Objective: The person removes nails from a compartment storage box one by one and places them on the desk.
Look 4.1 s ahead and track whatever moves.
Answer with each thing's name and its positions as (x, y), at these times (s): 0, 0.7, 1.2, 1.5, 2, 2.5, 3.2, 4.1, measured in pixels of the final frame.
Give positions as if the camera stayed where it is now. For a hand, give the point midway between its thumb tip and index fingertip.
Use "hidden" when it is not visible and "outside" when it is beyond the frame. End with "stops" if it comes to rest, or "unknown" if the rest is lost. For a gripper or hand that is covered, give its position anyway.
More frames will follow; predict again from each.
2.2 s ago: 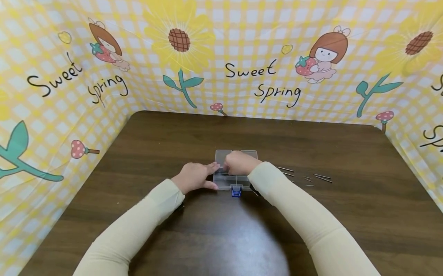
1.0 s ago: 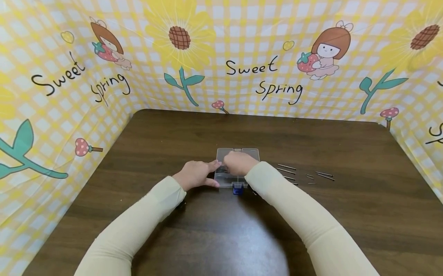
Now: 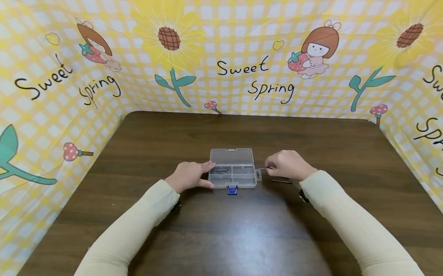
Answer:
long metal nail: (264, 169) (315, 172) (320, 176) stops
right hand: (261, 169) (313, 174) (318, 180) (317, 182) (316, 181) (290, 168) (223, 169) (221, 171)

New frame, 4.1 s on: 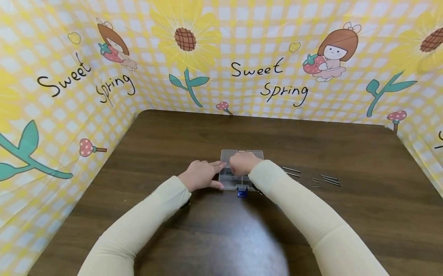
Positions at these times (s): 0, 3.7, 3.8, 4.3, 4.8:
right hand: (231, 172) (317, 180) (311, 176) (270, 167) (238, 166)

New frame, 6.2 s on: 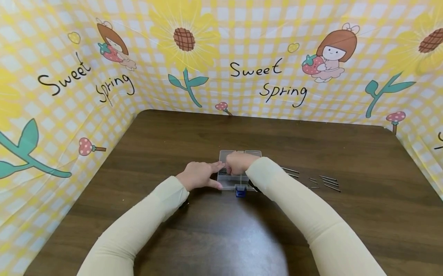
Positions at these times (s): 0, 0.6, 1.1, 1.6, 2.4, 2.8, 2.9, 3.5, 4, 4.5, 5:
long metal nail: hidden hidden hidden (230, 171) (256, 165) (283, 166) (291, 167) (337, 177) (332, 185) (331, 188) (329, 189)
right hand: (224, 174) (228, 174) (226, 177) (227, 175) (255, 165) (280, 166) (288, 167) (334, 178) (332, 186) (327, 190) (325, 192)

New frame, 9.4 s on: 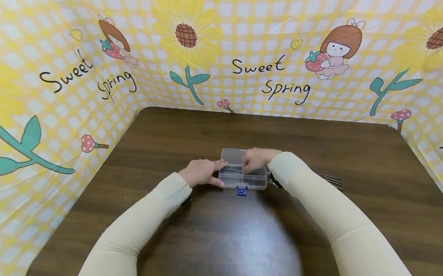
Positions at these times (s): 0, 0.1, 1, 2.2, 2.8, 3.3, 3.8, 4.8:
long metal nail: (237, 166) (239, 167) hidden (334, 193) (332, 192) (335, 195) stops

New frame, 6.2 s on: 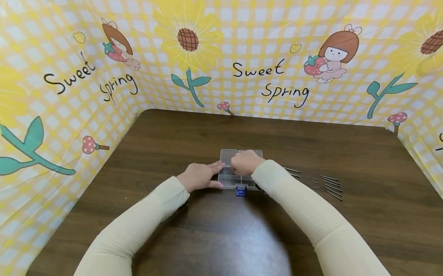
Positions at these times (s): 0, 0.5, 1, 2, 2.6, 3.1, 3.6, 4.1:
long metal nail: hidden hidden (240, 171) (310, 184) (334, 194) (334, 199) stops
right hand: (229, 172) (232, 171) (241, 170) (311, 186) (334, 197) (333, 203) (334, 203) (317, 186)

